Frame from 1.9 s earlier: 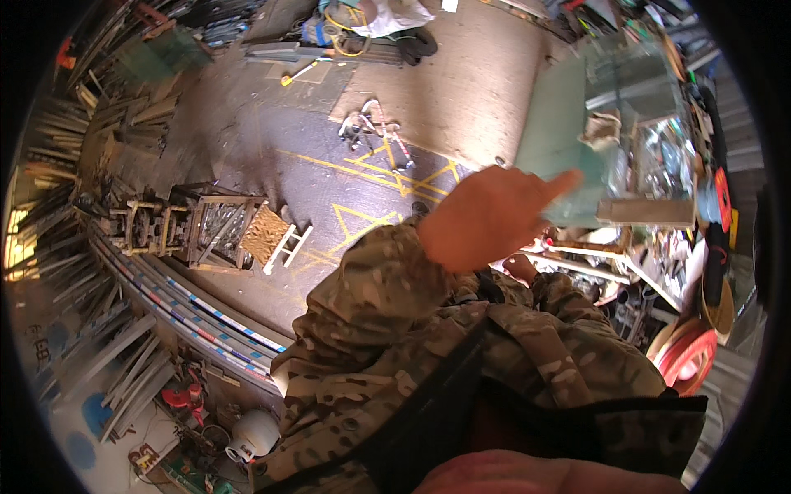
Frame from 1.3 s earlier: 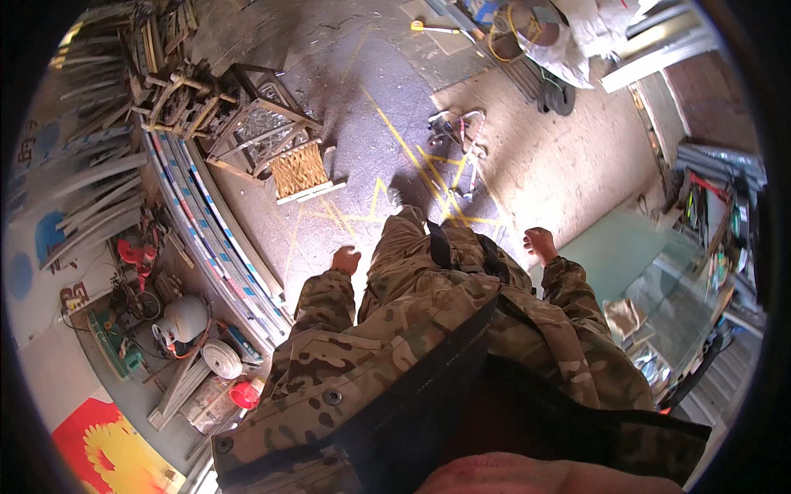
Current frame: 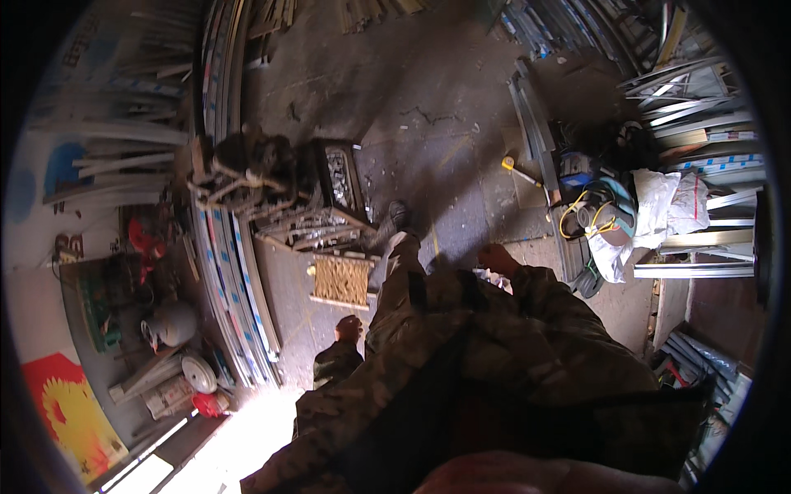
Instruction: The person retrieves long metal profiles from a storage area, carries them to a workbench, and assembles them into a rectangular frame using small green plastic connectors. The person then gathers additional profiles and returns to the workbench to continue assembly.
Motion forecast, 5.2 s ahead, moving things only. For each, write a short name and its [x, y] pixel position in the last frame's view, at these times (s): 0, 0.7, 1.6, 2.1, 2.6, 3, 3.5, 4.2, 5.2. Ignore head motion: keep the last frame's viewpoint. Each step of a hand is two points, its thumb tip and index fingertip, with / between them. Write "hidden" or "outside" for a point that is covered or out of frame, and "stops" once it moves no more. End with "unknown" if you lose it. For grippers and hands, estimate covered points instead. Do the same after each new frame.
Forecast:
left hand: [359, 321]/[359, 325] [325, 127]/[326, 127] [277, 60]/[282, 61] [259, 24]/[259, 26] [251, 15]/[255, 18] outside outside outside outside
right hand: [478, 256]/[481, 260] [454, 123]/[454, 133] [385, 10]/[390, 12] outside outside outside outside outside outside

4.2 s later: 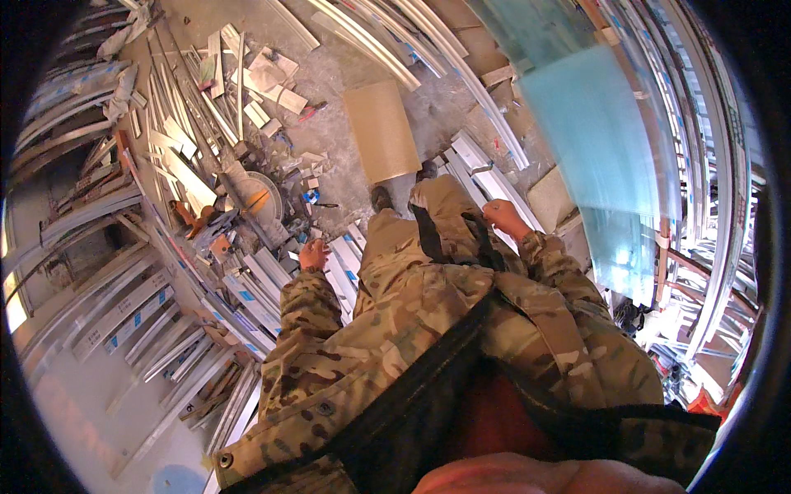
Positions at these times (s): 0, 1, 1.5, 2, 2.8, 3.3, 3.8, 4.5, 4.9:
bundle of long silver metal profiles with blue labels: [365, 40] [365, 40] [365, 40] [365, 40] [365, 40] [343, 33] [349, 26] [395, 8] [396, 15]
left hand: [318, 238]/[323, 240] [327, 187]/[332, 190] [365, 106]/[365, 114] [361, 74]/[358, 76] [382, 56]/[367, 64] [383, 46]/[376, 51] [385, 37]/[388, 39] [410, 19]/[429, 17] [413, 22]/[430, 20]
right hand: [485, 207]/[486, 214] [485, 126]/[488, 134] [501, 74]/[502, 81] [479, 84]/[479, 89] [406, 75]/[410, 70] [416, 61]/[421, 52] [429, 59]/[435, 49] [461, 48]/[466, 31] [463, 52]/[467, 34]

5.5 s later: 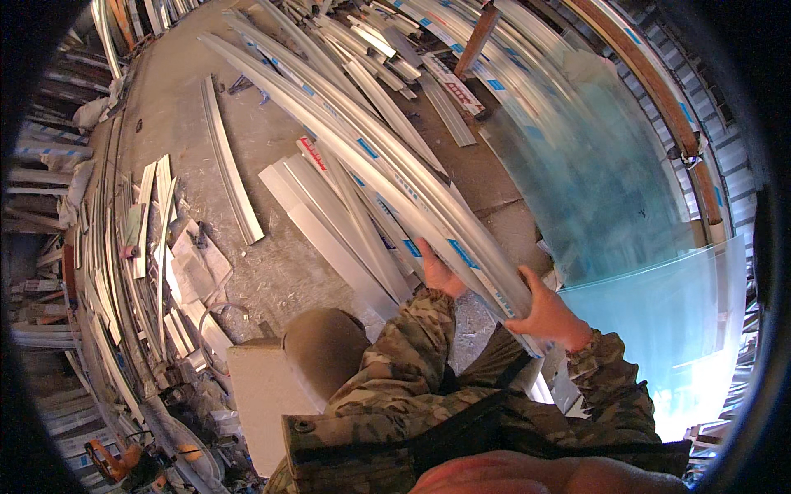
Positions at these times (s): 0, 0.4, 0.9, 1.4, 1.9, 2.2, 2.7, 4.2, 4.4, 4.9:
bundle of long silver metal profiles with blue labels: [386, 183] [378, 155] hidden hidden outside outside [747, 204] hidden hidden hidden
left hand: [416, 237]/[452, 218] [419, 255]/[454, 241] [598, 388]/[626, 332] [600, 438]/[630, 383] [292, 103]/[373, 142] [265, 93]/[320, 134] [275, 201]/[348, 199] unknown
right hand: [512, 324]/[524, 269] [526, 350]/[539, 285] [678, 477]/[705, 372] unknown

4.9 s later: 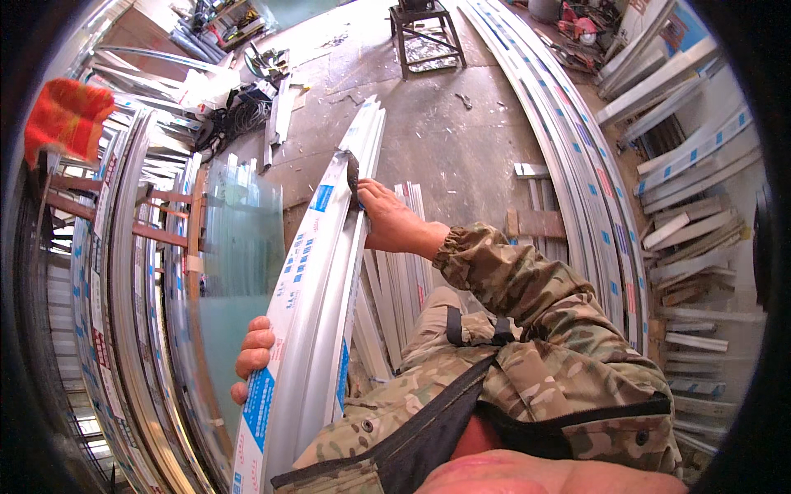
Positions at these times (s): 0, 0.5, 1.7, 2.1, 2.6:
bundle of long silver metal profiles with blue labels: [309, 303] [301, 96] [272, 0] outside outside
left hand: [318, 389]/[245, 375] [303, 97]/[259, 68] outside outside outside
right hand: [354, 235]/[354, 198] [339, 100]/[337, 75] [292, 6]/[293, 1] outside outside

